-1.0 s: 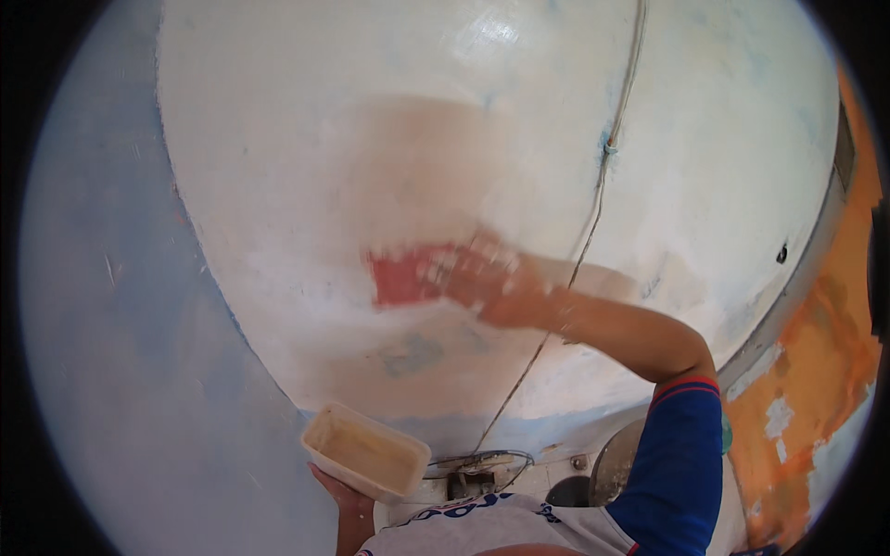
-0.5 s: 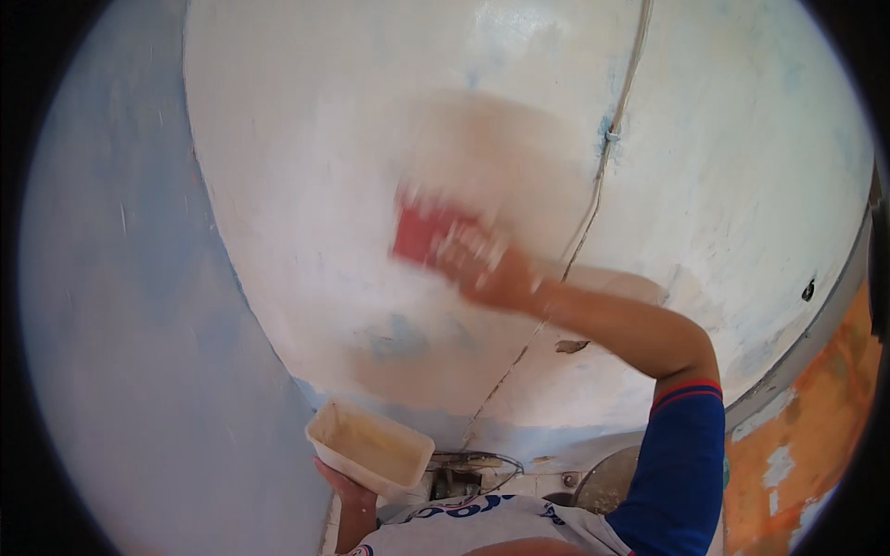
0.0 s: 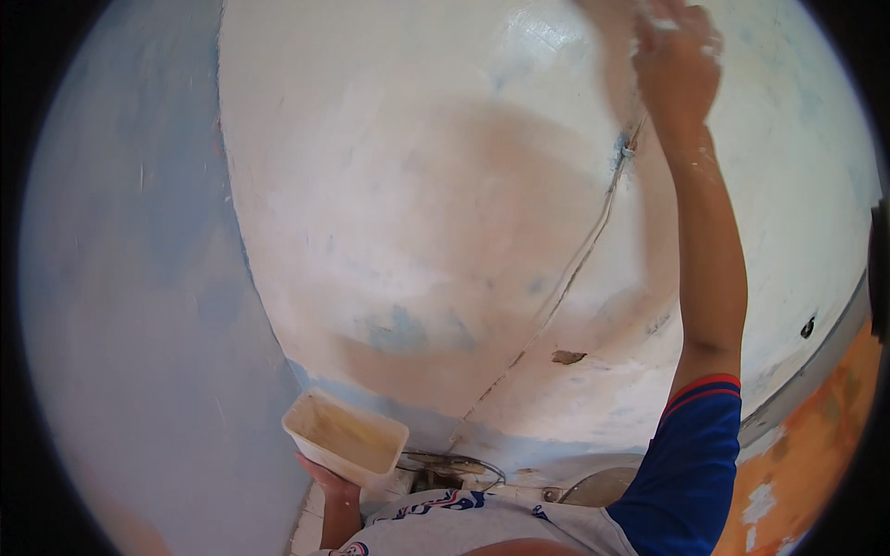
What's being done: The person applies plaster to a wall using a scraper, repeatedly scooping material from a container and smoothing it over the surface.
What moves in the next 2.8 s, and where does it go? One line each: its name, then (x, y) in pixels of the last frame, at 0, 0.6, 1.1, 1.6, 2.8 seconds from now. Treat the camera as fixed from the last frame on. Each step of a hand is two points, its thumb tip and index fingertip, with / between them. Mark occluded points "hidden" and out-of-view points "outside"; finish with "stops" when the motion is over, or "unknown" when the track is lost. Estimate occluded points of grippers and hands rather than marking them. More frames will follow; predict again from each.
red plastic scraper: (444, 192) (450, 140) (409, 245) (571, 36) (370, 379)
cream rectangular plastic container: (345, 436) (349, 434) (328, 414) (288, 414) (308, 410)
left hand: (294, 452)/(317, 420) (300, 429)/(325, 407) (267, 405)/(303, 389) (237, 400)/(272, 389) (244, 373)/(285, 370)
right hand: (631, 40)/(622, 10) (504, 158)/(475, 128) (439, 260)/(421, 242) (592, 77)/(595, 53) (366, 410)/(381, 396)

